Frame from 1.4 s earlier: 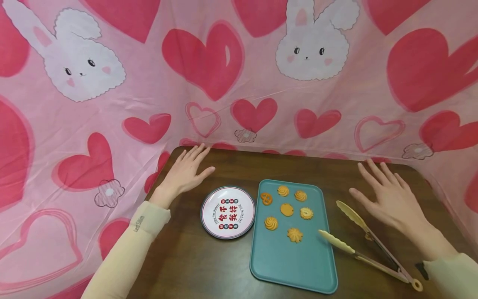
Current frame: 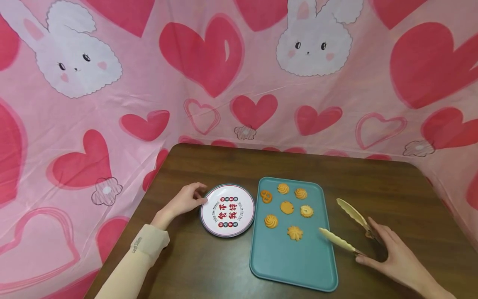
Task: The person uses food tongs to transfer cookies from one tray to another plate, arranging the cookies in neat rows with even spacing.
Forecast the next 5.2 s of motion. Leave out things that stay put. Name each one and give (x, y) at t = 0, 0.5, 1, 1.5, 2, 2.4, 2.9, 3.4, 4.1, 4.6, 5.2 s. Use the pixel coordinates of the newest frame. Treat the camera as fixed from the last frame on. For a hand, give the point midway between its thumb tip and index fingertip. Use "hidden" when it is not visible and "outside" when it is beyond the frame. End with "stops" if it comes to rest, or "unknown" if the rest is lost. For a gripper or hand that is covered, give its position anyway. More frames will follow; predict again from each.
yellow-tipped metal tongs: (363, 243) (363, 242) (361, 242) (361, 229) (348, 206) (337, 200) (333, 200) (332, 199) (322, 193) (298, 186) (272, 187)
golden swirl cookie: (301, 194) (301, 194) (301, 194) (301, 194) (301, 194) (301, 194) (301, 194) (300, 193) (291, 187) (268, 183) (244, 187)
right hand: (367, 241) (366, 243) (364, 242) (363, 229) (351, 206) (338, 200) (333, 201) (332, 201) (321, 194) (298, 188) (270, 190)

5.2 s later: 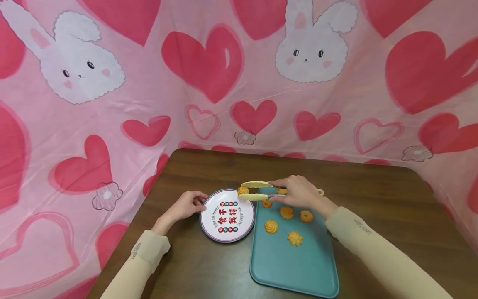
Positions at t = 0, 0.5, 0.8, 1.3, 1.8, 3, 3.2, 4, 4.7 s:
yellow-tipped metal tongs: (271, 191) (254, 194) (250, 196) (247, 198) (246, 199) (287, 189) (296, 189) (311, 198) (311, 200)
golden swirl cookie: (243, 191) (229, 196) (224, 198) (222, 199) stops
right hand: (270, 194) (253, 197) (247, 199) (245, 200) (245, 201) (287, 190) (296, 191) (311, 201) (311, 203)

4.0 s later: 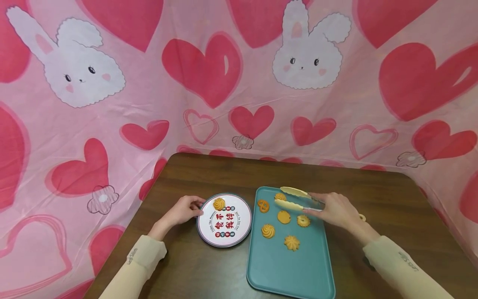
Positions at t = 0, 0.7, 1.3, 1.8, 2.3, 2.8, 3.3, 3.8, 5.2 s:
yellow-tipped metal tongs: (308, 203) (307, 204) (307, 204) (307, 202) (299, 194) (283, 192) (267, 196) (261, 201) (259, 201)
golden ridged cookie: (280, 198) (280, 198) (280, 197) (280, 195) (271, 190) (256, 189) (241, 195) (236, 202) (234, 203)
right hand: (308, 205) (308, 207) (308, 207) (308, 204) (299, 197) (283, 195) (267, 199) (262, 204) (259, 205)

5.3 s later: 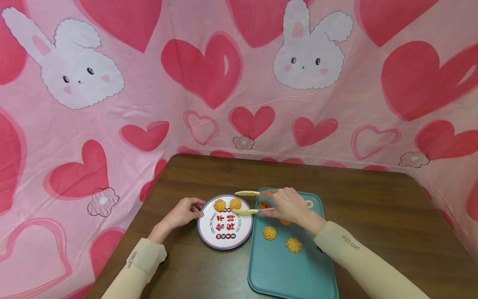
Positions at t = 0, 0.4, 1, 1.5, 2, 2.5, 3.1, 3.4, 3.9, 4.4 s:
yellow-tipped metal tongs: (261, 203) (266, 200) (296, 200) (325, 217) (335, 226) (337, 228) (337, 228) (337, 227) (328, 218) (300, 208)
pale ring cookie: (305, 223) (305, 223) (305, 223) (305, 223) (305, 223) (305, 222) (305, 222) (305, 222) (295, 214) (269, 207)
right hand: (261, 207) (267, 204) (298, 203) (327, 220) (337, 229) (339, 231) (339, 231) (339, 230) (328, 221) (300, 211)

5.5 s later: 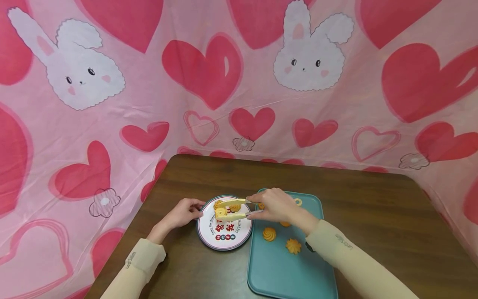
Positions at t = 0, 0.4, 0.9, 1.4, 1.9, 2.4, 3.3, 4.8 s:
yellow-tipped metal tongs: (247, 208) (237, 213) (234, 214) (233, 215) (234, 213) (257, 203) (310, 211) (314, 223)
pale ring cookie: (220, 213) (212, 217) stops
right hand: (247, 212) (236, 216) (232, 218) (232, 219) (232, 216) (257, 204) (310, 215) (315, 227)

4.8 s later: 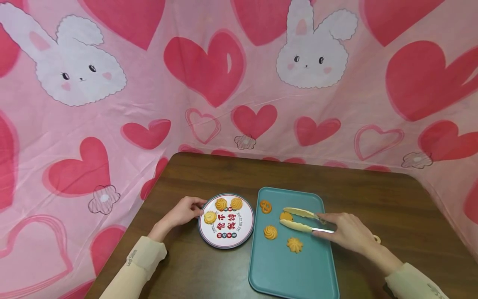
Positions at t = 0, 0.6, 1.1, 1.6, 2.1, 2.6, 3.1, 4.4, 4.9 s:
yellow-tipped metal tongs: (315, 223) (306, 212) (284, 207) (266, 207) (256, 211) (252, 215) (251, 215) (274, 200) (292, 202)
flat round golden cookie: (286, 218) (276, 208) (256, 206) (240, 209) (231, 213) (227, 217) stops
right hand: (317, 227) (306, 216) (284, 210) (267, 211) (255, 215) (251, 218) (250, 219) (274, 203) (291, 205)

